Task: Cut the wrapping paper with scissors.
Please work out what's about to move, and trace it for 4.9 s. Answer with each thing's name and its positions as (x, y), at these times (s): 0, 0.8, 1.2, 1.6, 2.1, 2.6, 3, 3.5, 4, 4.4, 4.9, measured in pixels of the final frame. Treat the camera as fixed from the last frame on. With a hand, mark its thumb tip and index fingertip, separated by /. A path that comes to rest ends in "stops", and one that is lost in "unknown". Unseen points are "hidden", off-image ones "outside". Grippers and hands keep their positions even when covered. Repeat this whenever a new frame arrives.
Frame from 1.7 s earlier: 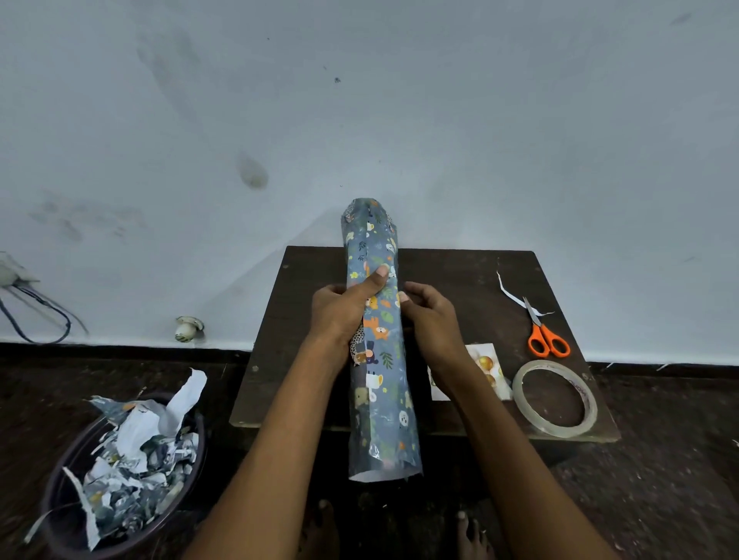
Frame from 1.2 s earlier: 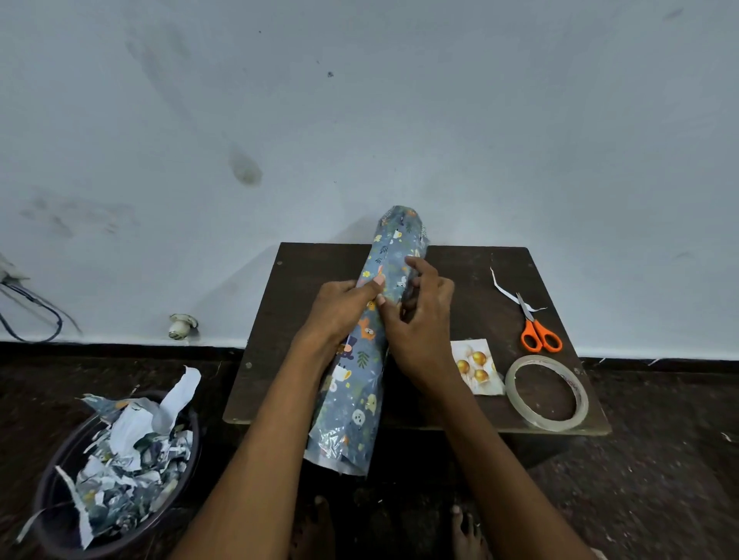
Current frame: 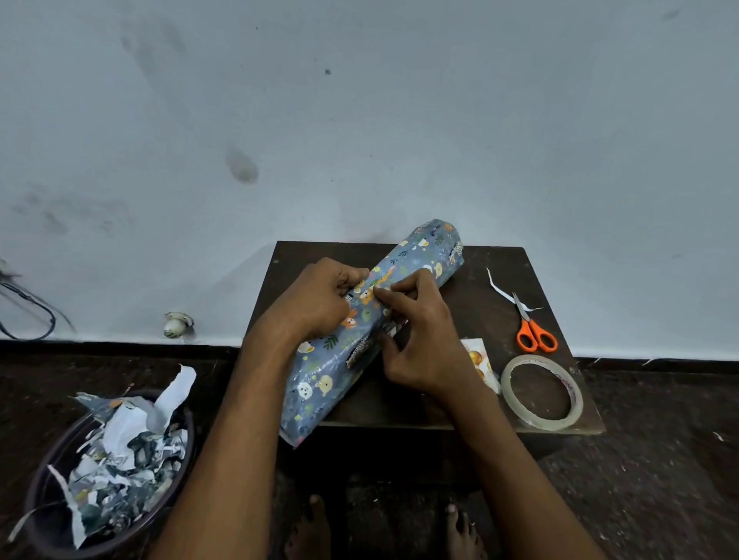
left hand: (346, 309)/(379, 276) (347, 280)/(357, 270) (345, 277)/(359, 270) (343, 279)/(356, 271) (350, 278)/(365, 268) (368, 294)/(359, 263) (287, 293)/(255, 273) (358, 298)/(340, 260) (357, 295)/(348, 257) (364, 303)/(357, 263) (362, 301)/(355, 263)
right hand: (384, 332)/(377, 288) (366, 324)/(375, 294) (364, 338)/(361, 276) (411, 329)/(424, 273) (365, 331)/(372, 265) (361, 318)/(372, 268) (363, 333)/(374, 266) (364, 327)/(374, 268) (362, 322)/(373, 268) (373, 318)/(384, 265) (377, 332)/(397, 259)

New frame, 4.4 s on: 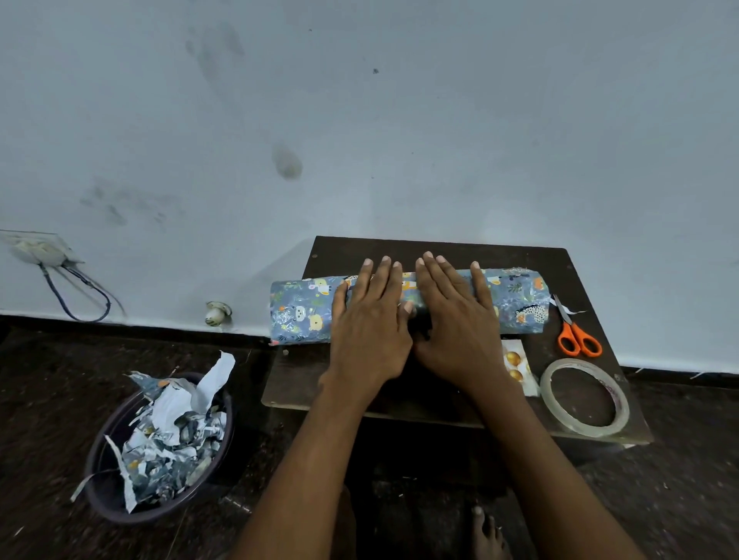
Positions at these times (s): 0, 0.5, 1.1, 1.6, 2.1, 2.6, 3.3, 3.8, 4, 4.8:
left hand: (405, 298)/(397, 259) (401, 296)/(395, 259) (412, 302)/(396, 263) (406, 317)/(397, 265) (404, 322)/(400, 272) (406, 338)/(408, 289) (415, 329)/(418, 299) (408, 336)/(417, 315) (401, 331)/(415, 316) (409, 327)/(416, 300)
right hand: (412, 314)/(423, 262) (416, 328)/(438, 256) (432, 323)/(460, 256) (425, 332)/(445, 266) (437, 316)/(443, 269) (434, 329)/(440, 283) (437, 339)/(433, 300) (439, 325)/(429, 309) (434, 331)/(427, 303) (435, 336)/(424, 295)

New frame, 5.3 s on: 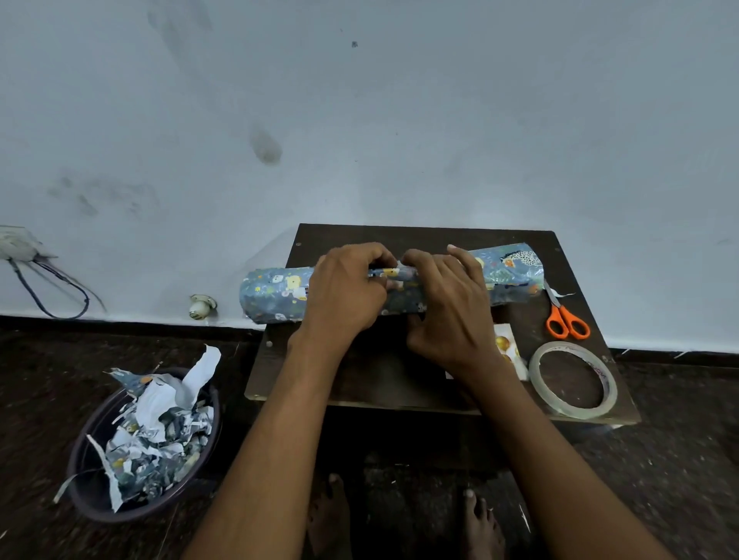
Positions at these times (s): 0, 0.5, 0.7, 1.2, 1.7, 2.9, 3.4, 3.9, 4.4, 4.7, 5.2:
roll of clear tape: (573, 379) (573, 379) (573, 379) (573, 379) (573, 379) (572, 379) (509, 283) (440, 257) (422, 256) (406, 255) (410, 286)
left hand: (396, 280)/(396, 266) (389, 273)/(396, 272) (383, 270)/(392, 260) (372, 267)/(388, 256) (352, 265)/(365, 252) (381, 281)/(394, 242) (384, 284)/(398, 252) (391, 285)/(396, 249) (386, 285)/(402, 259) (384, 272)/(386, 235) (395, 262)/(413, 262)
right hand: (411, 314)/(409, 262) (411, 320)/(411, 287) (409, 318)/(406, 279) (408, 314)/(400, 270) (412, 309)/(409, 260) (547, 384)/(540, 362) (517, 315)/(514, 279) (487, 238)/(462, 256) (469, 233)/(440, 253) (454, 240)/(424, 263) (412, 261)/(398, 282)

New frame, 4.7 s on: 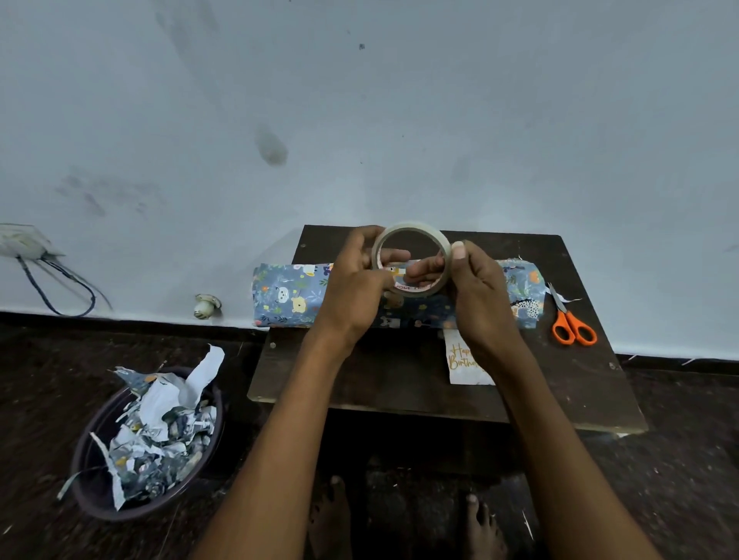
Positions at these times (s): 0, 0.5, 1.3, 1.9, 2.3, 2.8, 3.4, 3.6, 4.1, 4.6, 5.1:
roll of clear tape: (411, 259) (415, 290) (414, 298) (419, 298) (415, 293) (417, 294) (392, 312) (390, 313) (387, 315) stops
left hand: (389, 275)/(391, 238) (400, 265)/(418, 265) (397, 260)/(405, 279) (404, 265)/(409, 277) (406, 268)/(405, 280) (397, 263)/(400, 287) (386, 249)/(404, 277) (387, 249)/(403, 278) (387, 251)/(404, 279) (388, 252)/(406, 280) (392, 256)/(407, 286)
right hand: (459, 243)/(429, 266) (417, 264)/(403, 286) (417, 264)/(418, 283) (429, 258)/(434, 274) (421, 268)/(430, 279) (427, 268)/(433, 273) (408, 279)/(404, 269) (409, 280)/(405, 275) (406, 278)/(409, 281) (406, 278)/(405, 276) (405, 280)/(406, 283)

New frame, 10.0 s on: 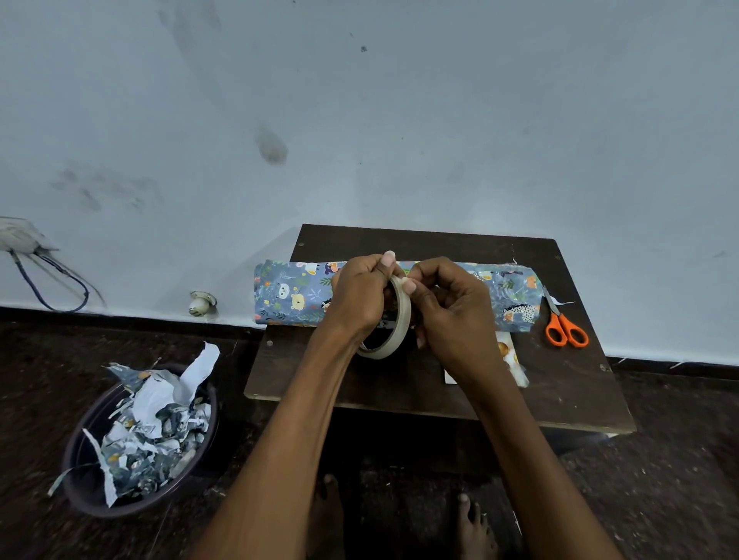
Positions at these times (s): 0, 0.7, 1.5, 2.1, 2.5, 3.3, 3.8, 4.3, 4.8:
roll of clear tape: (381, 316) (382, 317) (386, 318) (388, 316) (419, 302) (409, 320) stops
left hand: (387, 249)/(402, 284) (390, 252)/(402, 286) (389, 252)/(404, 284) (391, 251)/(405, 285) (409, 260)/(411, 293) (417, 314)/(422, 301) (417, 313)/(420, 305) (415, 308)/(418, 305) (409, 308)/(416, 302)
right hand: (410, 282)/(410, 288) (409, 282)/(406, 282) (409, 280)/(409, 284) (414, 281)/(413, 282) (435, 282)/(430, 268) (426, 297)/(431, 292) stops

